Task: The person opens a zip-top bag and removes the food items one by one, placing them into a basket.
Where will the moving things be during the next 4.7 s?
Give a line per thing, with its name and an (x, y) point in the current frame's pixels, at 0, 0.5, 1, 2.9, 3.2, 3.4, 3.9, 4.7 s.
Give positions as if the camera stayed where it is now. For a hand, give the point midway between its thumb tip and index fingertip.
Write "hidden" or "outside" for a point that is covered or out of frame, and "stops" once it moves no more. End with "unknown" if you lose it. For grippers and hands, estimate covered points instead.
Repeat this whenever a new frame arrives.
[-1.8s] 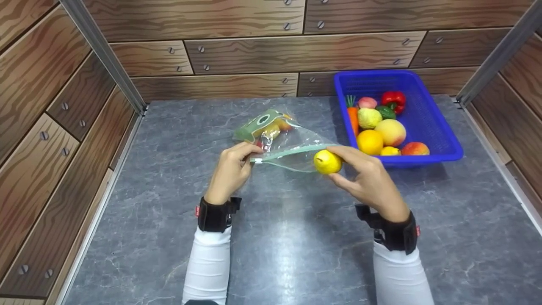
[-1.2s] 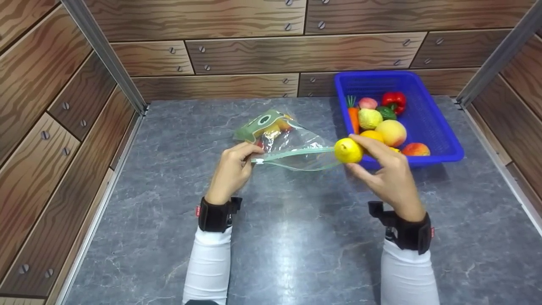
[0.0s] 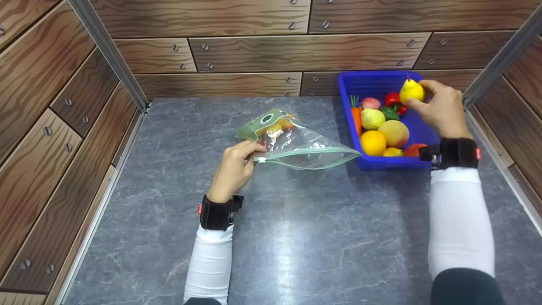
yellow pear: (412, 92) (413, 112) (411, 119) (415, 133) stops
left hand: (269, 158) (268, 158) (268, 158) (279, 160) (281, 161) (282, 163) (279, 161) (272, 163)
right hand: (415, 98) (417, 118) (419, 124) (308, 161) (301, 162) (297, 164) (304, 167) (284, 160)

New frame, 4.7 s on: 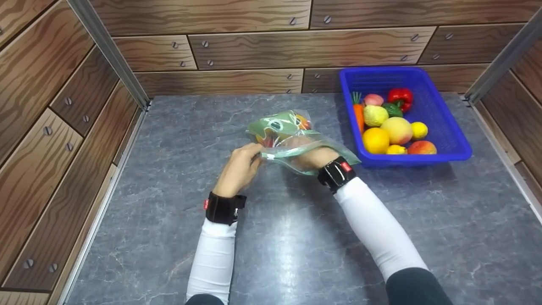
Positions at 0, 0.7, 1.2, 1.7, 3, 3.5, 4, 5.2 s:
clear zip-top bag with green print: (293, 141) (287, 145) (283, 145) (282, 146) (288, 143) stops
red and yellow mango: hidden hidden hidden hidden (311, 157) (316, 159) (319, 159) (329, 156)
left hand: (273, 161) (273, 157) (272, 159) (269, 158) (262, 155) stops
right hand: (285, 158) (270, 154) (270, 155) unknown

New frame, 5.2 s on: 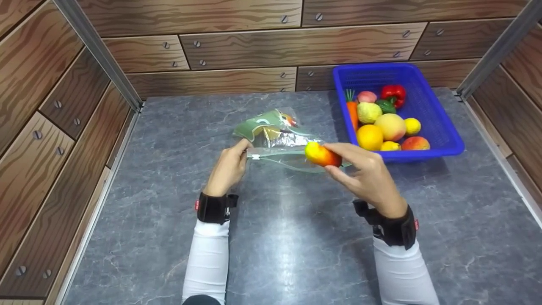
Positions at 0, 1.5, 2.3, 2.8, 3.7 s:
red and yellow mango: (323, 154) (379, 118) (359, 128) stops
right hand: (332, 161) (385, 127) (376, 133) (364, 134) (322, 170)

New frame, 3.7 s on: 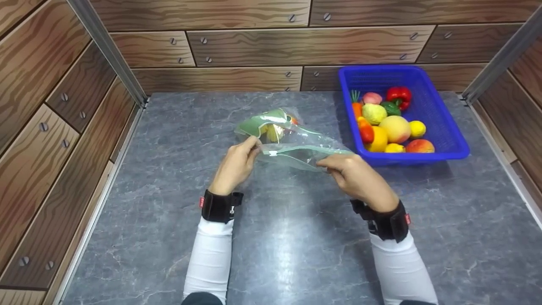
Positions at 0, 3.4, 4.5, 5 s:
clear zip-top bag with green print: (290, 141) (299, 147) stops
right hand: (326, 170) (307, 139) unknown

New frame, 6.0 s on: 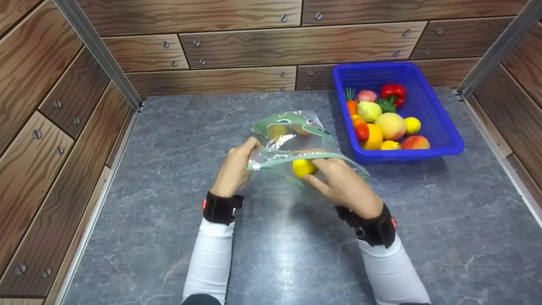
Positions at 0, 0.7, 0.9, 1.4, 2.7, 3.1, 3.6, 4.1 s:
yellow lemon: (304, 167) (313, 180) (319, 178) (341, 162) (393, 129) (389, 141) stops
left hand: (260, 162) (260, 160) (261, 160) (265, 156) (264, 158) (263, 160) (268, 156) (269, 155)
right hand: (309, 175) (315, 184) (322, 181) (345, 166) (396, 130) (398, 135) (393, 132) (348, 171)

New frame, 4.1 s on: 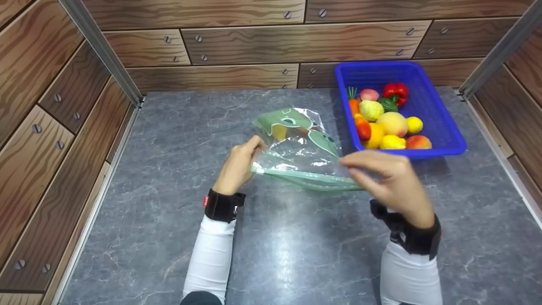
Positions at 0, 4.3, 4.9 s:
clear zip-top bag with green print: (301, 152) (289, 137) (295, 141)
orange-red peach: (307, 130) hidden (289, 137)

